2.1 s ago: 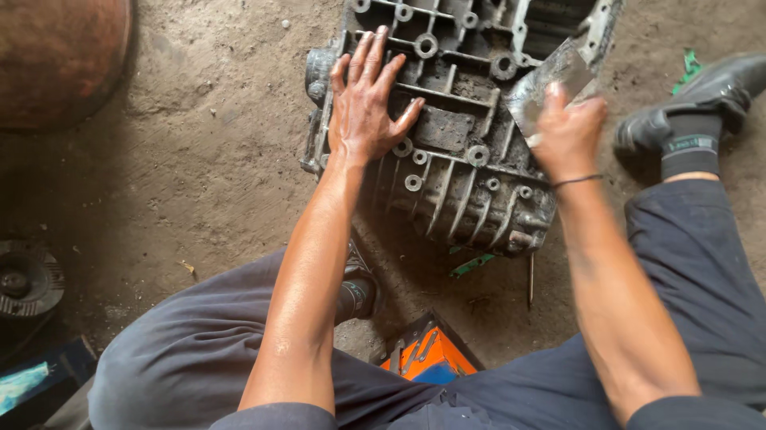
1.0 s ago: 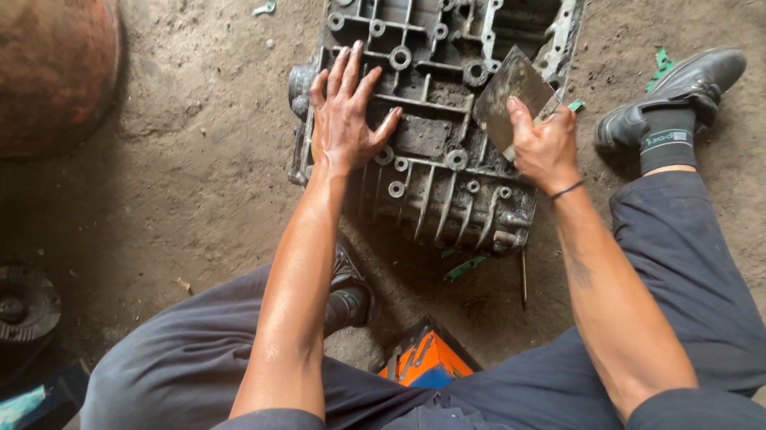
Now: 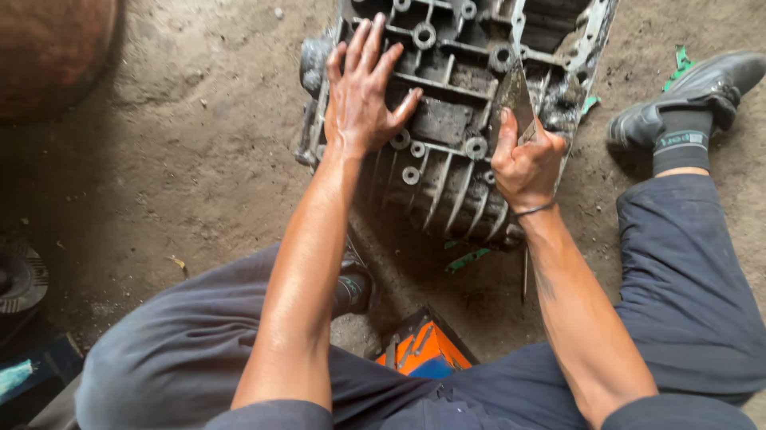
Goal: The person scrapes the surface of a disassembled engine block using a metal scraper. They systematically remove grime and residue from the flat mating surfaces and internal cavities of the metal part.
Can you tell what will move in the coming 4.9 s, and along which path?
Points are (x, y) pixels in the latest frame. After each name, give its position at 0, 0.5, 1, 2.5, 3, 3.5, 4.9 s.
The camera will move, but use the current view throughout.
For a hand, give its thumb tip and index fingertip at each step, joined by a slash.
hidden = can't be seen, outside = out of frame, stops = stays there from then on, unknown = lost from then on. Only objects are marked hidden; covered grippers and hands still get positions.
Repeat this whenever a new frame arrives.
flat metal scraper: (515, 107) (542, 114) (518, 120) (523, 86) (515, 57) (515, 83) (504, 101)
right hand: (512, 116)/(505, 115) (538, 125)/(536, 118) (522, 128)/(519, 135) (503, 99)/(528, 105) (509, 67)/(518, 78) (510, 90)/(511, 93) (497, 107)/(502, 108)

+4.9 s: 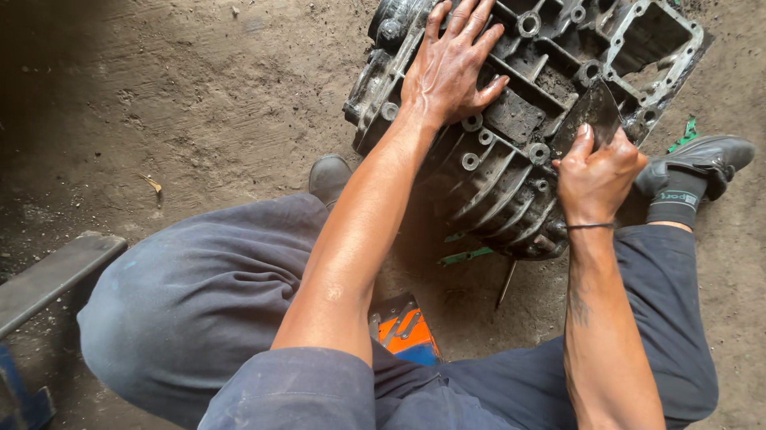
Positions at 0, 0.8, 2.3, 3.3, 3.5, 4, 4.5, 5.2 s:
flat metal scraper: (590, 119) (608, 95) (617, 93) (649, 96) (640, 142) (608, 147) (585, 138) (580, 135)
right hand: (583, 123)/(584, 125) (610, 89)/(620, 100) (610, 101)/(646, 109) (640, 97)/(657, 118) (632, 131)/(639, 130) (607, 143)/(604, 148) (597, 132)/(602, 128) (581, 129)/(586, 131)

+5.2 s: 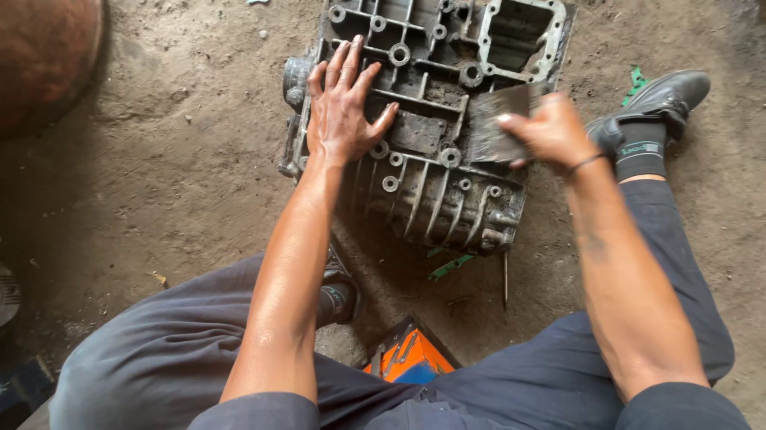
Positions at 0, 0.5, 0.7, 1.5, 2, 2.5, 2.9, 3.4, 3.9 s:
flat metal scraper: (500, 123) (499, 120) (534, 114) (510, 111) (540, 87) (517, 92) (520, 91) (514, 100) (508, 100)
right hand: (495, 118)/(508, 117) (499, 111)/(501, 114) (525, 109)/(534, 116) (500, 121)/(505, 124) (525, 94)/(546, 110) (512, 95)/(551, 100) (517, 99)/(547, 132) (513, 102)/(530, 132) (506, 102)/(525, 130)

